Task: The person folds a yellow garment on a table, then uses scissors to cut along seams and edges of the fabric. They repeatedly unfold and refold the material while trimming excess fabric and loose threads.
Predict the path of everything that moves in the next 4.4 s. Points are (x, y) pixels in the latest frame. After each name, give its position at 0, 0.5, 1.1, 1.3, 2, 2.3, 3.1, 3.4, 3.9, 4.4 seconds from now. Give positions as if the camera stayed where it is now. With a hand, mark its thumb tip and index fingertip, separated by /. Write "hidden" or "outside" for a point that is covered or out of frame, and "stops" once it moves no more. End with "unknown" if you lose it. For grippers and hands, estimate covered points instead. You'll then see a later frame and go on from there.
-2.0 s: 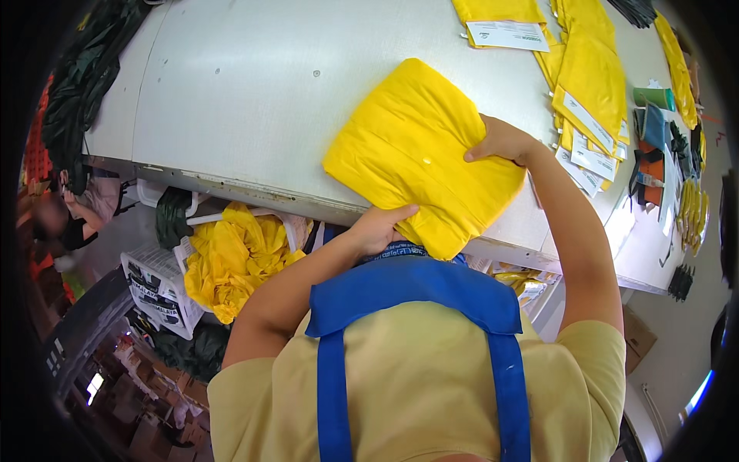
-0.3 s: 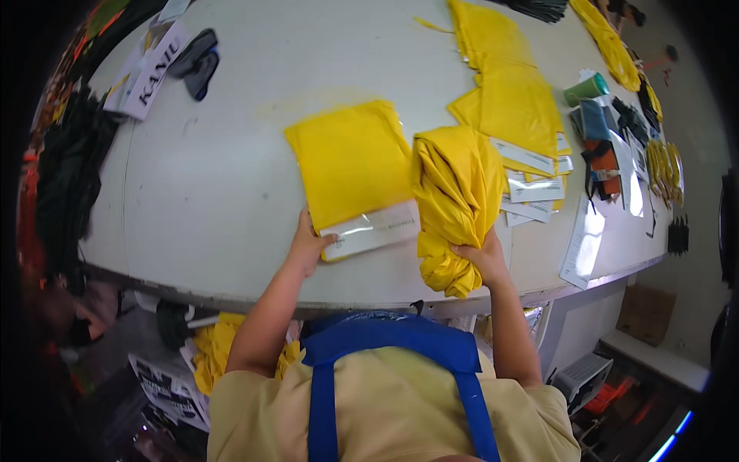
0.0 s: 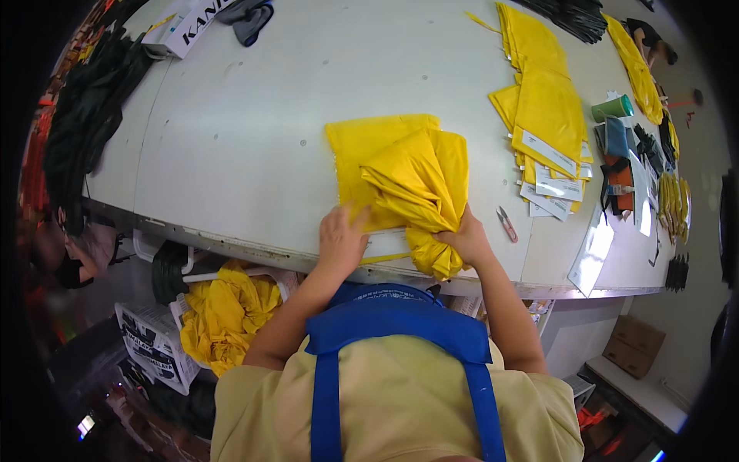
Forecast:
yellow raincoat: (425, 194) (404, 268) (430, 243) (434, 238) (444, 244) (442, 261) (426, 286) (429, 281) (484, 260) (427, 252)
yellow pouch with printed label: (367, 173) (399, 160) (418, 162) (429, 158) (434, 161) (426, 170) (446, 179) (446, 179) (436, 154) (434, 160)
left hand: (366, 229)/(367, 205) (373, 202)/(386, 185) (366, 230)/(374, 210) (370, 225)/(364, 202) (388, 229)/(389, 212) (379, 252)/(378, 232) (394, 265)/(386, 243) (400, 239)/(397, 219) (403, 197)/(417, 185) (401, 204)/(431, 189)
right hand: (439, 234)/(453, 197) (454, 296)/(440, 255) (444, 270)/(461, 235) (447, 267)/(466, 232) (458, 269)/(484, 230) (461, 287)/(475, 242) (452, 335)/(451, 280) (448, 311)/(449, 282) (491, 288)/(496, 271) (465, 282)/(465, 251)

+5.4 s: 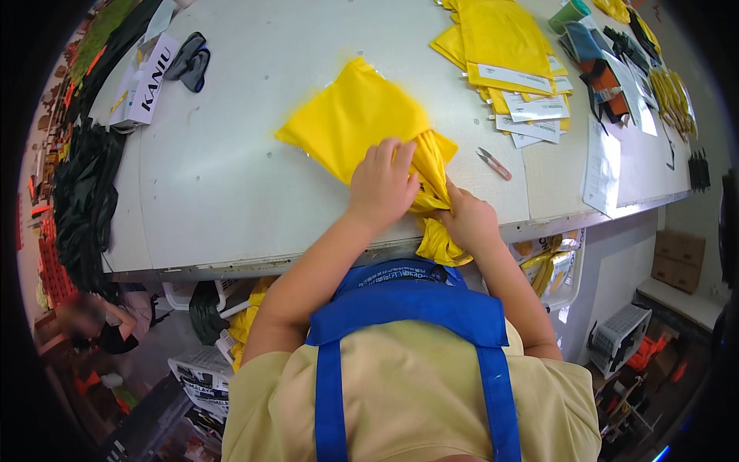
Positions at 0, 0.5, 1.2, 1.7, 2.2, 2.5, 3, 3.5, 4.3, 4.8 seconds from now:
yellow raincoat: (432, 191) (435, 186) (444, 191) (449, 184) (423, 198) (409, 220) (420, 209) (402, 224) (406, 220) (400, 211)
yellow pouch with printed label: (356, 121) (421, 108) (446, 119) (443, 93) (411, 130) (393, 136) (396, 140) (383, 147) (379, 144) (378, 140)
left hand: (406, 168)/(412, 149) (395, 177)/(384, 150) (406, 198)/(407, 175) (397, 173)/(393, 146) (378, 189)/(395, 181) (404, 191)/(412, 172) (402, 204)/(388, 171) (394, 210)/(383, 176) (390, 211)/(383, 187) (385, 199)/(372, 176)
right hand: (441, 215)/(447, 179) (448, 193)/(462, 162) (456, 160)/(457, 150) (461, 140)/(452, 128) (426, 159)/(434, 139) (400, 179)/(396, 149) (407, 166)/(406, 141) (359, 168)/(358, 136) (358, 161)/(356, 130) (413, 209)/(398, 178)

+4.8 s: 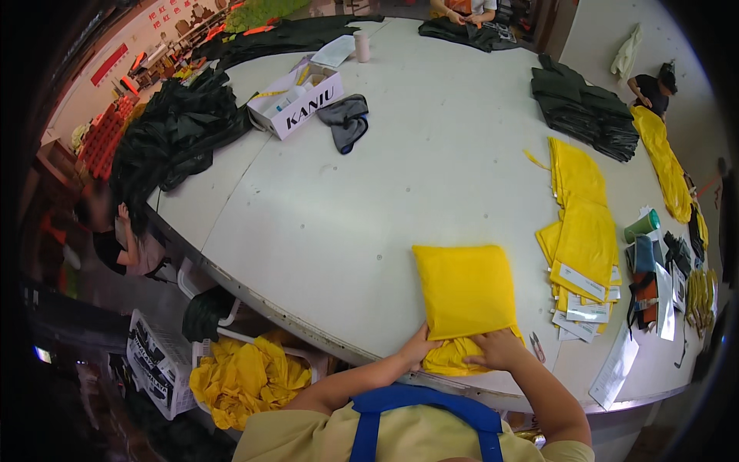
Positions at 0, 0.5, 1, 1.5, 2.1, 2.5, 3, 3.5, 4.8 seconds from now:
yellow raincoat: (455, 356) (407, 317) (410, 327) (436, 336) (441, 337) (446, 338) (447, 337) (442, 337) (438, 336)
yellow pouch with printed label: (468, 295) (464, 305) (456, 349) (468, 361) (466, 367) (469, 367) (470, 368) (472, 369) (473, 361)
left hand: (446, 341)/(443, 317) (396, 312)/(397, 297) (404, 298)/(403, 302) (429, 322)/(428, 317) (432, 322)/(431, 319) (432, 323)/(433, 317) (433, 325)/(432, 322) (429, 327)/(434, 322) (438, 299)/(436, 299)
right hand: (466, 359)/(466, 331) (400, 360)/(411, 333) (423, 299)/(432, 275) (451, 318)/(455, 291) (457, 328)/(462, 297) (460, 337)/(469, 306) (455, 335)/(469, 303) (454, 335)/(465, 302) (459, 318)/(460, 308)

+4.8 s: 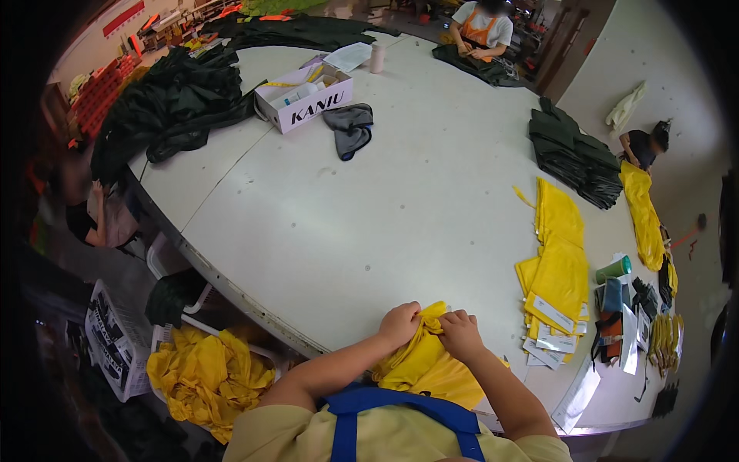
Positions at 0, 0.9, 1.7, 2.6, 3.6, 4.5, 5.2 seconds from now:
yellow pouch with printed label: (448, 377) (446, 367) (456, 357) (454, 350) (456, 355) (451, 351) (441, 360)
left hand: (419, 315)/(417, 315) (392, 359)/(391, 355) (408, 353)/(403, 349) (406, 348)/(408, 331) (430, 334)/(429, 331) (407, 373)/(401, 372) (394, 360)/(387, 346)
right hand: (438, 335)/(440, 325) (440, 329)/(449, 321) (415, 365)/(407, 348) (408, 355)/(421, 322) (405, 384)/(406, 380) (428, 346)/(433, 344) (435, 325)/(446, 316)

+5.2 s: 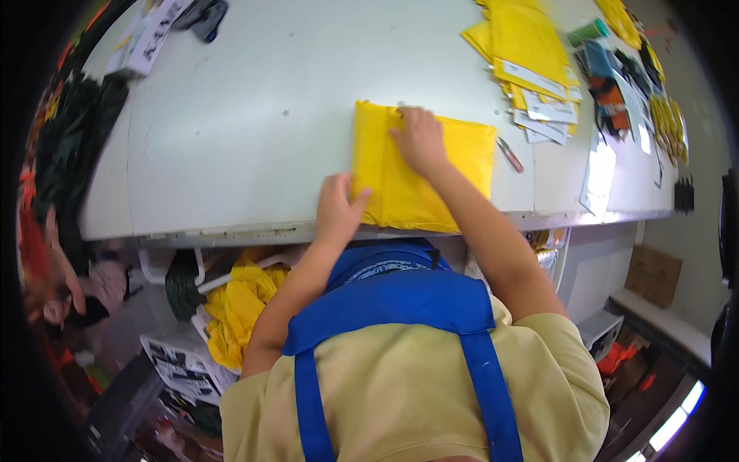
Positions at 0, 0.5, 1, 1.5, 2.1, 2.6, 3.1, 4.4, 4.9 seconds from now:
yellow pouch with printed label: (421, 167) (560, 241) (576, 293) hidden hidden hidden hidden hidden hidden
yellow raincoat: hidden hidden hidden hidden (307, 327) (293, 344) (293, 409) (350, 15) (340, 31)
left hand: (368, 194)/(354, 183) (515, 299)/(558, 263) (512, 272)/(526, 254) (340, 261)/(340, 250) (315, 307)/(302, 323) (293, 353)/(288, 346) (322, 430)/(315, 400) (336, 119)/(330, 112) (259, 68)/(274, 62)
right hand: (392, 131)/(399, 115) (552, 272)/(583, 247) (580, 333)/(581, 341) (471, 255)/(474, 244) (428, 253)/(429, 244) (346, 281)/(345, 273) (252, 408)/(256, 405) (419, 71)/(413, 76) (404, 123)/(395, 111)

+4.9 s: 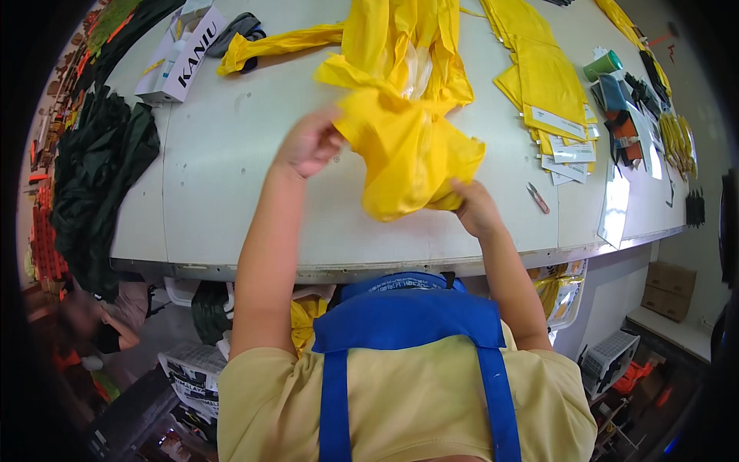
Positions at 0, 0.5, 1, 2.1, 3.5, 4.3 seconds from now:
yellow raincoat: (404, 87) (404, 99) (408, 111) (402, 136) stops
left hand: (325, 115)/(339, 110) (412, 176)/(414, 154) (435, 203)/(437, 156) (340, 217)/(334, 222) (408, 223)/(419, 203) (412, 230)/(422, 208)
right hand: (458, 179)/(448, 165) (462, 223)/(470, 204) (448, 221)/(456, 195) (449, 222)/(454, 203) (478, 195)/(500, 186) (446, 244)/(434, 222)

